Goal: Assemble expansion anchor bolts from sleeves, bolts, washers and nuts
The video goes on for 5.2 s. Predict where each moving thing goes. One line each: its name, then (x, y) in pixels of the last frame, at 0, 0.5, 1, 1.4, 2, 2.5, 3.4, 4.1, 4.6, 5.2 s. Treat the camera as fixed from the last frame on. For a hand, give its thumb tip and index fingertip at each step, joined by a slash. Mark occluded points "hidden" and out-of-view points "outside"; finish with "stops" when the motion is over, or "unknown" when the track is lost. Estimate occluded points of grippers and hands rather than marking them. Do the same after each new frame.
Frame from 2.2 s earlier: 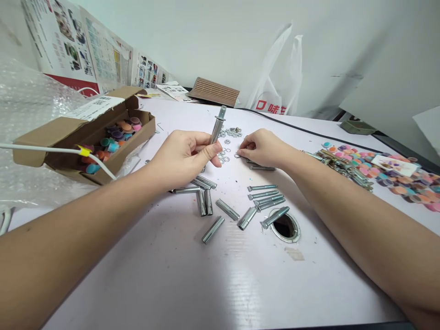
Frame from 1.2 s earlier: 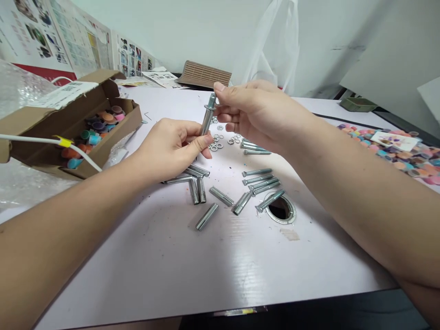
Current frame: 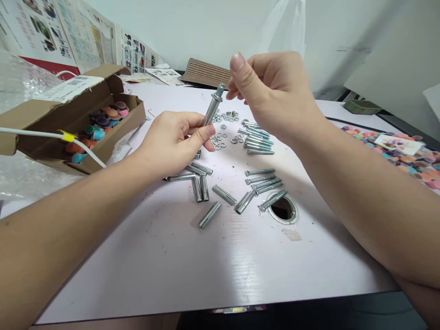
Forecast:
silver anchor bolt with sleeve: (212, 108) (198, 99) (205, 105) (210, 111) (204, 123) (204, 126) (205, 121) stops
silver hex nut: hidden hidden hidden (239, 118) (219, 106) (216, 116) (224, 109) (221, 111) (223, 110) (219, 115)
left hand: (215, 128)/(211, 144) (214, 115)/(209, 134) (215, 121)/(208, 145) (214, 129)/(207, 147) (202, 137)/(196, 151) (197, 137)/(188, 149) (196, 132)/(189, 145) (197, 132)/(189, 145) (194, 131)/(189, 145) (195, 129)/(193, 140)
right hand: (230, 60)/(241, 104) (239, 108)/(242, 110) (242, 118)/(242, 118) (240, 121)/(245, 124) (223, 111)/(217, 103) (217, 114)/(219, 125) (236, 85)/(237, 140) (219, 122)/(221, 122) (223, 119)/(220, 119) (210, 116)/(229, 135)

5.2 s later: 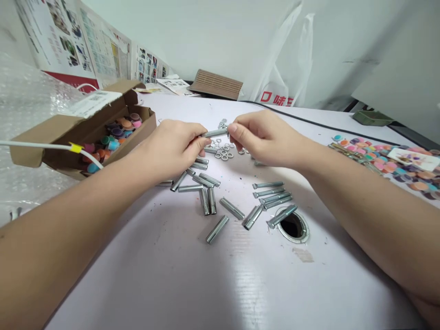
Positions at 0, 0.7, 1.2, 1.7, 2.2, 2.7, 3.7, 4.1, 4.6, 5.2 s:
silver anchor bolt with sleeve: (214, 133) (204, 144) (210, 149) (352, 132) (349, 162) (353, 164) hidden hidden hidden hidden
silver hex nut: (230, 130) (214, 143) (221, 152) hidden hidden hidden hidden hidden hidden hidden
silver threaded bolt: hidden hidden hidden hidden hidden hidden (258, 138) (235, 133) (188, 119) (211, 138)
slotted metal sleeve: (210, 149) hidden hidden hidden hidden hidden hidden hidden (208, 144) (215, 124)
left hand: (205, 142)/(202, 152) (205, 121)/(186, 151) (203, 126)/(187, 155) (223, 138)/(218, 124) (225, 143)/(218, 138) unknown
right hand: (222, 132)/(239, 149) (215, 149)/(217, 145) (214, 145)/(230, 165) (380, 140)/(365, 155) (370, 165)/(372, 181) (377, 165)/(377, 169) (263, 143)/(262, 142) (238, 127)/(243, 130) (211, 149)/(215, 150) (225, 127)/(221, 129)

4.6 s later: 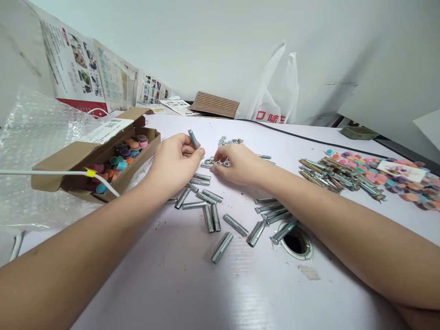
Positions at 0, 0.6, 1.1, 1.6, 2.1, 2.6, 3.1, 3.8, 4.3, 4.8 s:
silver threaded bolt: (194, 140) (215, 157) (210, 148) (211, 151) (212, 154) (215, 145) (197, 152) (202, 157) (203, 158) (197, 153)
slotted metal sleeve: (212, 162) (219, 146) (223, 143) (228, 139) (223, 149) (216, 149) (199, 154) (204, 159) (203, 160) (198, 155)
flat silver washer: hidden hidden hidden hidden hidden hidden hidden (235, 171) (232, 174) (238, 163)
left hand: (209, 151)/(203, 152) (212, 163)/(211, 171) (205, 159)/(209, 162) (206, 159)/(209, 164) (207, 160)/(212, 162) (219, 164)/(224, 157) (222, 163)/(224, 159) (229, 169)/(220, 168) (223, 166)/(218, 160) (220, 160)/(218, 155)
right hand: (214, 166)/(217, 167) (228, 147)/(224, 148) (231, 144)/(228, 146) (234, 139)/(230, 142) (230, 149)/(227, 149) (213, 154)/(214, 143) (231, 175)/(234, 173) (239, 174)/(239, 173) (237, 177)/(239, 175) (235, 162)/(239, 161)

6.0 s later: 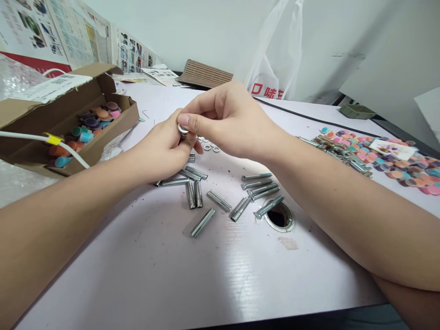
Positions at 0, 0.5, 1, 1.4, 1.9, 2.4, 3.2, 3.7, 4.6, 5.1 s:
silver threaded bolt: (183, 133) (180, 123) (184, 127) (190, 131) (180, 126) (184, 128) (189, 133) (185, 132) (185, 127) (182, 125)
slotted metal sleeve: (183, 136) (181, 127) (184, 131) (189, 136) (180, 130) (183, 132) (187, 137) (184, 135) (186, 133) (182, 128)
flat silver washer: (183, 129) (178, 115) (182, 119) (191, 126) (178, 118) (184, 123) (190, 131) (185, 129) (182, 121) (177, 115)
small split washer: hidden hidden hidden hidden (219, 137) (220, 130) (188, 116) (186, 123) (185, 121) hidden
silver hex nut: hidden hidden hidden hidden hidden hidden hidden hidden (225, 119) (218, 113)
left hand: (198, 135)/(205, 131) (203, 138)/(190, 122) (210, 139)/(200, 131) (206, 146)/(197, 129) (199, 139)/(189, 131) (200, 142)/(193, 130) (199, 148)/(197, 129) (198, 144)/(194, 132) (209, 142)/(202, 137) (203, 141)/(191, 143)
right hand: (177, 124)/(184, 136) (218, 79)/(220, 103) (223, 129)/(222, 126) (226, 126)/(223, 126) (221, 138)/(222, 139) (225, 135)/(226, 138) (186, 108)/(198, 124) (186, 118)/(204, 128) (227, 126)/(227, 124) (216, 115)/(218, 121)

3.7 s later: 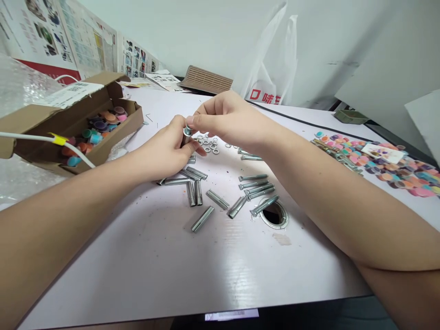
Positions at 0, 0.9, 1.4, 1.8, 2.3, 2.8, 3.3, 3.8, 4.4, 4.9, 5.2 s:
silver threaded bolt: (186, 136) (187, 131) (184, 129) (194, 131) (192, 133) (202, 129) (204, 129) (198, 120) (199, 117) (201, 123) (201, 125)
slotted metal sleeve: (186, 138) (188, 136) (184, 132) (192, 134) (191, 136) (200, 130) (203, 131) (197, 121) (198, 118) (199, 123) (199, 126)
flat silver washer: (187, 133) (187, 128) (184, 123) (196, 128) (194, 129) (206, 125) (208, 125) (202, 116) (203, 112) (205, 118) (207, 122)
silver hex nut: hidden (224, 124) (217, 118) (215, 98) (224, 122) hidden hidden hidden hidden hidden hidden
silver hex nut: hidden hidden hidden hidden hidden (228, 122) (232, 121) (209, 108) (207, 107) (209, 116) (212, 121)
left hand: (198, 146)/(195, 136) (209, 145)/(202, 141) (203, 144)/(192, 145) (205, 144)/(199, 160) (202, 150)/(206, 148) (204, 142)/(202, 139) (205, 139)/(201, 137) (200, 130)/(196, 133) (201, 125)/(199, 130) (202, 130)/(197, 132) (195, 130)/(196, 130)
right hand: (188, 124)/(205, 132) (226, 130)/(226, 128) (215, 120)/(217, 125) (218, 106)/(209, 102) (228, 125)/(225, 121) (230, 121)/(228, 122) (232, 119)/(235, 123) (204, 98)/(208, 113) (207, 100)/(201, 101) (205, 107)/(205, 118) (200, 108)/(217, 129)

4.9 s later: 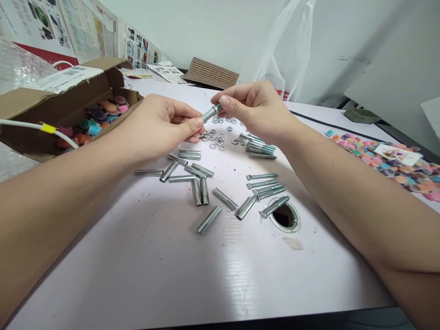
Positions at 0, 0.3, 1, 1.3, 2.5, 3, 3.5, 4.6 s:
silver threaded bolt: (209, 115) (209, 117) (207, 114) (207, 117) (324, 138) (319, 143) hidden hidden
slotted metal sleeve: (208, 115) (208, 118) (206, 115) (206, 118) (322, 137) (317, 143) hidden hidden
left hand: (211, 122)/(204, 125) (203, 123)/(203, 123) (204, 121)/(203, 120) (200, 124)/(202, 121) (207, 132)/(208, 131) (209, 133)/(207, 139) (208, 128)/(203, 137) (187, 136)/(189, 138)
right hand: (216, 97)/(214, 110) (211, 96)/(227, 122) (214, 102)/(226, 130) (213, 116)/(219, 122) (332, 145)/(335, 145) (330, 148)/(332, 148) (305, 150)/(297, 151) (263, 159)/(261, 164)

